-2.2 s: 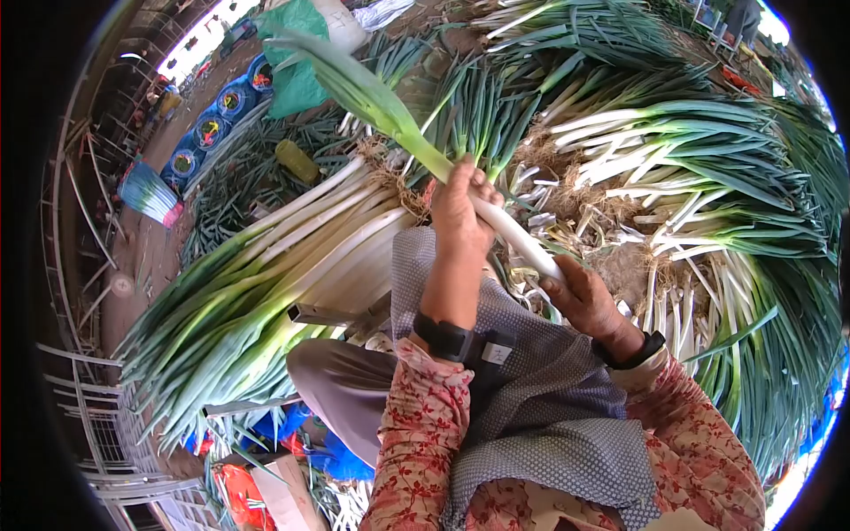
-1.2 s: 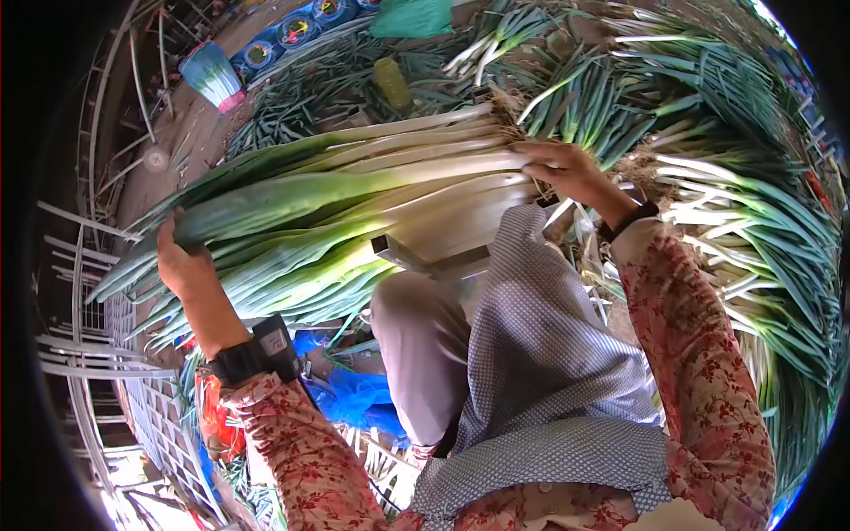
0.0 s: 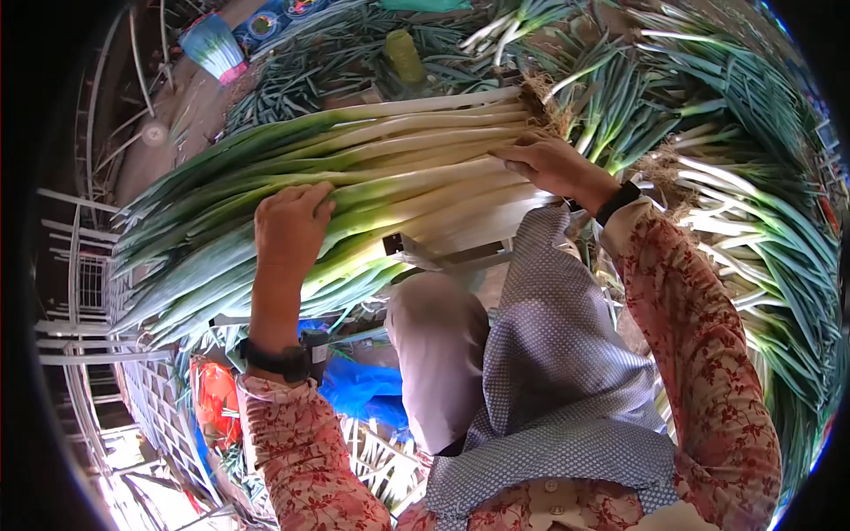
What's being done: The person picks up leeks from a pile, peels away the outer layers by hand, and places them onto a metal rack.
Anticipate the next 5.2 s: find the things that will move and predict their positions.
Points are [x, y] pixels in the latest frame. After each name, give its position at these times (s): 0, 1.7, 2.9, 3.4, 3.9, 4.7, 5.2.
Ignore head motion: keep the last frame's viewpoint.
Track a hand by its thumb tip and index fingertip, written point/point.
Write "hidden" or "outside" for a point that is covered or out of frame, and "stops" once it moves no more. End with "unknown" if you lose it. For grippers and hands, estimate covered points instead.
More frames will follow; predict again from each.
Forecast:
thick leek with broad leaves: [356, 194] [380, 201] stops
slender leek with bent leaf: hidden hidden hidden [727, 416] hidden [628, 234] [616, 234]
left hand: [332, 206]/[327, 192] [371, 236]/[360, 196] unknown
right hand: [512, 164]/[496, 150] [532, 197]/[535, 160] unknown

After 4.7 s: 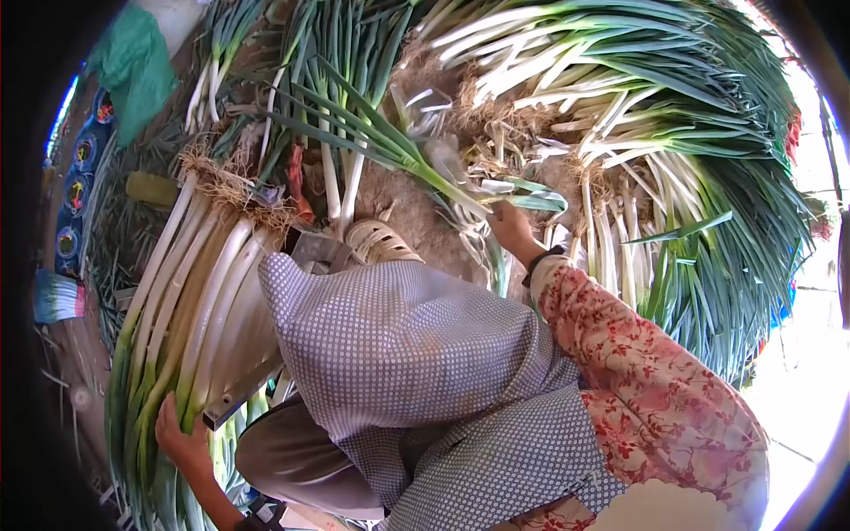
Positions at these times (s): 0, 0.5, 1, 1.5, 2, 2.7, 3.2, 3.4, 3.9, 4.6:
slender leek with bent leaf: [418, 169] [412, 174] [322, 108] [97, 378] [151, 407] [155, 421] [158, 407] [159, 409] [156, 418] [155, 421]
left hand: [194, 423]/[167, 395] [195, 422]/[168, 395] [198, 419]/[166, 402] [198, 422]/[166, 406] [198, 424]/[164, 408] [154, 438]/[144, 432] stops
right hand: [488, 217]/[494, 208] [459, 214]/[467, 199] [402, 162]/[396, 137] [125, 344]/[107, 348] [172, 388]/[152, 385] [177, 373]/[161, 369] [212, 242]/[198, 236] [212, 246]/[203, 242] [214, 184]/[216, 181] [187, 296]/[177, 278]

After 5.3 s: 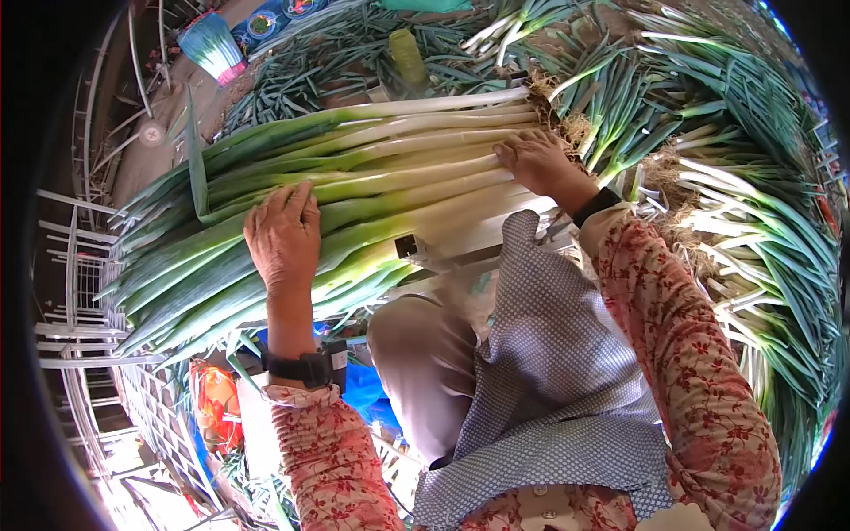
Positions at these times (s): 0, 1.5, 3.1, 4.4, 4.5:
leek with curved white stalk: hidden hidden [766, 183] [319, 142] [329, 169]

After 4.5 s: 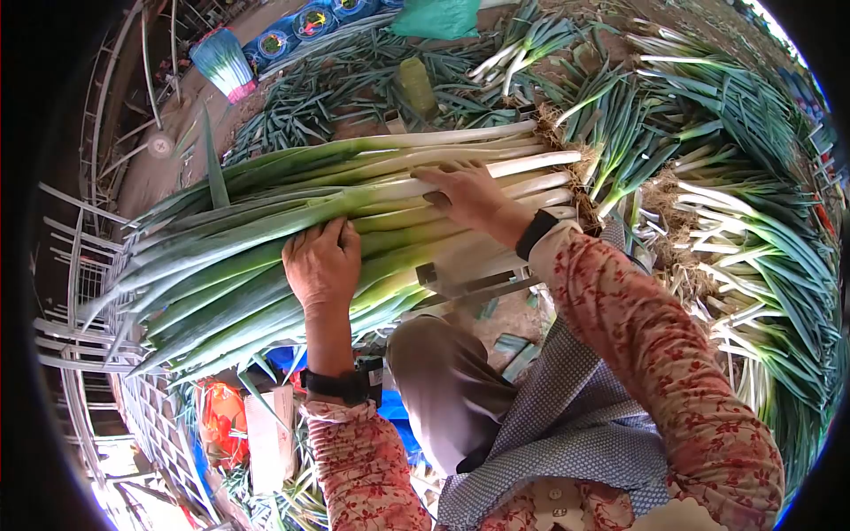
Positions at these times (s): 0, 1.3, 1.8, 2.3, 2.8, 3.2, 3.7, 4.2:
leek with curved white stalk: [352, 198] [356, 196] [349, 187] [355, 200] [370, 207] [380, 210] stops
left hand: [345, 226]/[339, 221] [358, 199]/[340, 186] [353, 172]/[322, 184] [365, 199]/[341, 192] [383, 208]/[364, 194] [390, 211]/[373, 194] stops
right hand: [432, 200]/[415, 174] [489, 184]/[484, 168] [516, 173]/[519, 158] [514, 169]/[522, 168] [516, 170]/[528, 174] [532, 186]/[522, 171] [510, 202]/[509, 172] [512, 205]/[520, 184]

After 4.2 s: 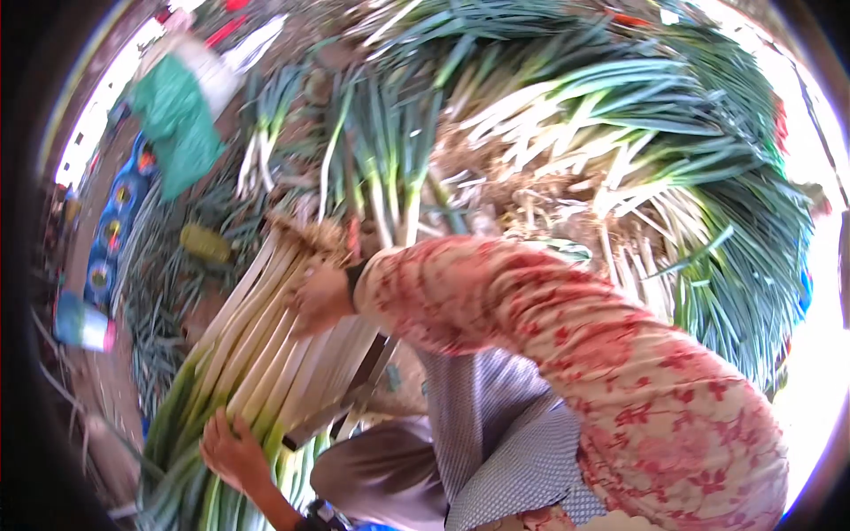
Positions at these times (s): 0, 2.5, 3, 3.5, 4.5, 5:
long leek with blue-green leaves: hidden hidden [529, 95] [208, 190] [207, 397] [196, 417]

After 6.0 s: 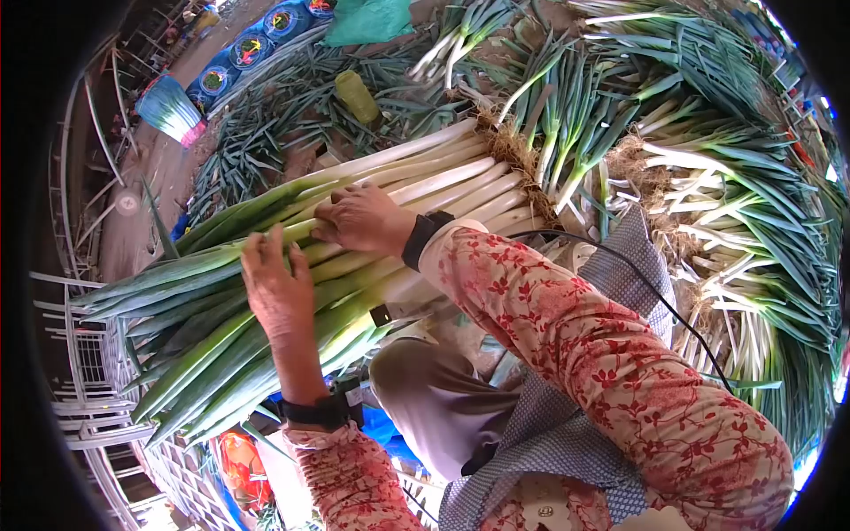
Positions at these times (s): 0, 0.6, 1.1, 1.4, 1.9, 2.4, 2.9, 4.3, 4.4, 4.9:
long leek with blue-green leaves: [299, 231] [303, 228] [313, 232] [315, 231] [302, 225] [316, 198] [569, 23] [637, 91] stops
pair of leeks: hidden hidden hidden hidden hidden hidden [789, 247] [718, 213] [725, 223] [747, 219]
left hand: [296, 245]/[280, 229] [304, 237]/[289, 223] [314, 234]/[297, 227] [314, 231]/[295, 226] [293, 231]/[277, 216] [302, 224]/[255, 196] [671, 109]/[674, 53] [723, 256]/[723, 250] [725, 256]/[723, 252] [706, 269]/[701, 260]
right hand: [320, 235]/[332, 220] [457, 178]/[442, 166] [455, 186]/[442, 177] [455, 180]/[443, 170] [418, 187]/[417, 172] [524, 180]/[539, 158] [713, 162]/[689, 160] [696, 205]/[688, 212] [705, 223]/[697, 227] [735, 220]/[729, 222]

